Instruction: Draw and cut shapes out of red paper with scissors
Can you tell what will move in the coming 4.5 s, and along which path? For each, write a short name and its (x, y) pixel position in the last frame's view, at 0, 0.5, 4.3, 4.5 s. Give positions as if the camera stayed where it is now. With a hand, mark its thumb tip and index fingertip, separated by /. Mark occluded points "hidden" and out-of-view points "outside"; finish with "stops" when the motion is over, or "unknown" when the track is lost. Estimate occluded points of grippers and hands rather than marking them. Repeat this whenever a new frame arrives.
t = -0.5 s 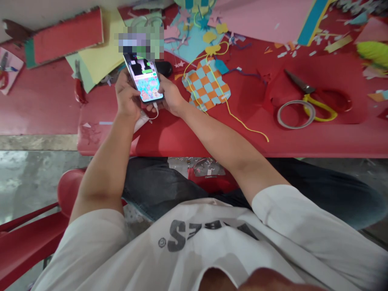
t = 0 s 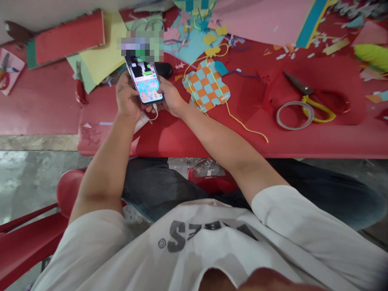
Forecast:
orange and blue woven paper craft with yellow yarn: (207, 86) (207, 86) (210, 99) (211, 98)

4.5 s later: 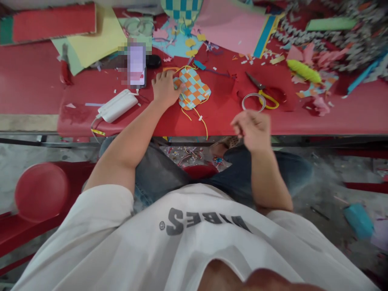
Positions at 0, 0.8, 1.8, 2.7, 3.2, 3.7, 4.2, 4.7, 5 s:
orange and blue woven paper craft with yellow yarn: (193, 87) (191, 91) (187, 87) (188, 83) (189, 60) (184, 56) stops
left hand: (188, 79)/(173, 79) (187, 79)/(180, 80) (188, 73)/(177, 73) (187, 30)/(185, 27) outside (189, 90)/(195, 83) (181, 121)/(180, 101) (173, 122)/(172, 123) (187, 122)/(186, 107)
right hand: (241, 113)/(235, 125) (204, 107)/(201, 107) (228, 129)/(231, 129) (227, 127)/(229, 126) (226, 128)/(228, 126) (220, 131)/(219, 114) (213, 130)/(214, 115) (212, 132)/(212, 116) (198, 133)/(200, 115)

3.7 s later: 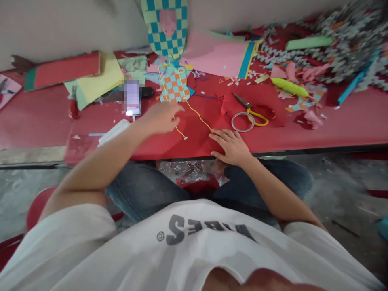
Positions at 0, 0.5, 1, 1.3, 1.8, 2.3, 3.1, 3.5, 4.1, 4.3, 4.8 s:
red paper sheet with star cutouts: (250, 110) (250, 110) (250, 110) (250, 110) (250, 110) (250, 110) (250, 110) (239, 106) (224, 115) (224, 118) (229, 131)
scissors with yellow and red handles: (253, 110) (253, 110) (253, 110) (253, 110) (253, 110) (253, 110) (241, 100) (248, 106) (275, 93) (273, 95) (272, 95)
roll of tape: (242, 122) (242, 122) (242, 122) (242, 122) (242, 122) (242, 122) (242, 122) (246, 122) (264, 109) stops
left hand: (179, 117)/(184, 110) (174, 144)/(172, 126) (167, 147)/(166, 146) (180, 145)/(178, 130) (181, 145)/(177, 131) (179, 145)/(175, 134) (200, 114)/(199, 114) (217, 107)/(218, 103) (205, 117)/(200, 103) (203, 121)/(194, 102) (210, 138)/(202, 117)
right hand: (212, 151)/(210, 135) (205, 151)/(205, 136) (204, 153)/(204, 137) (190, 155)/(192, 137) (181, 151)/(185, 137) (182, 151)/(185, 139) (241, 113)/(241, 107) (247, 122)/(255, 103) (270, 103)/(278, 95) (267, 103)/(275, 99) (277, 104)/(276, 103)

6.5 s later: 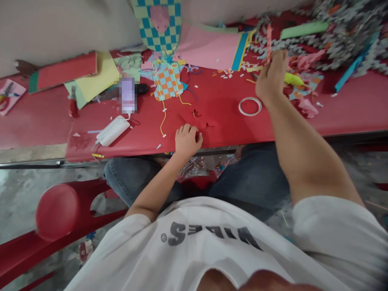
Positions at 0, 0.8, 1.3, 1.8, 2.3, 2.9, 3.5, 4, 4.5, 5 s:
red paper sheet with star cutouts: (213, 125) (223, 129) (220, 123) stops
roll of tape: (250, 106) (269, 76) (268, 80) (266, 83) stops
pink pencil: (269, 44) (278, 85) (258, 61) (228, 90) (238, 88) (239, 90) (238, 92) (240, 94) stops
left hand: (199, 134)/(197, 132) (206, 145)/(214, 129) (199, 153)/(211, 133) (197, 154)/(209, 133) (199, 153)/(208, 130) stops
right hand: (271, 68)/(263, 63) (264, 90)/(267, 89) (253, 70)/(247, 63) (220, 83)/(209, 97) (218, 93)/(221, 99) (213, 101)/(223, 103) (213, 98)/(220, 104) (214, 100)/(224, 104) (216, 98)/(228, 102) (215, 101)/(228, 102)

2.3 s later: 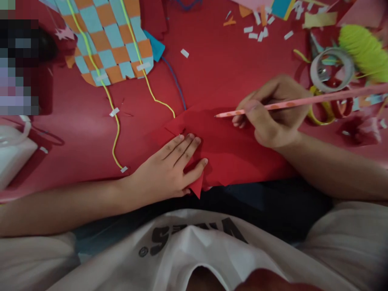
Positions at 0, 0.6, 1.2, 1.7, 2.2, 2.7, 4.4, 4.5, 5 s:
pink pencil: (300, 102) (292, 99) (287, 103) (288, 109) (289, 109) (289, 109) hidden (266, 160) (251, 117)
left hand: (187, 190)/(205, 160) (186, 191)/(205, 160) (188, 189)/(205, 160) (188, 189)/(206, 160) (188, 189)/(206, 160) (187, 190)/(206, 160) (188, 153)/(192, 149) (189, 154)/(191, 149) (180, 149)/(199, 137)
right hand: (241, 106)/(241, 112) (222, 111)/(242, 118) (222, 105)/(235, 118) (224, 108)/(244, 118) (229, 105)/(252, 118) (225, 110)/(252, 118) unknown

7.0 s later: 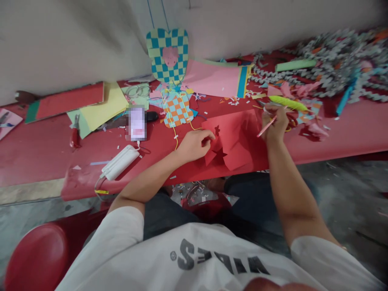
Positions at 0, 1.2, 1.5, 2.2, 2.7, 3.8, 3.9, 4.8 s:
red paper sheet with star cutouts: (232, 141) (226, 140) (226, 140) (232, 139) (216, 146) stops
pink pencil: (268, 125) (254, 125) (267, 122) (280, 131) (248, 114) (216, 118) (217, 117) (236, 116)
left hand: (207, 141)/(213, 141) (202, 139)/(209, 135) (205, 139)/(211, 137) (204, 136)/(209, 136) (195, 124)/(194, 124) (177, 117)/(177, 114) (177, 119)/(178, 114) (189, 116)/(189, 117)
right hand: (265, 113)/(265, 108) (249, 122)/(249, 118) (264, 113)/(263, 114) (287, 114)/(271, 114) (233, 99)/(230, 106) (207, 113)/(209, 112) (208, 113)/(209, 112) (229, 104)/(218, 98)

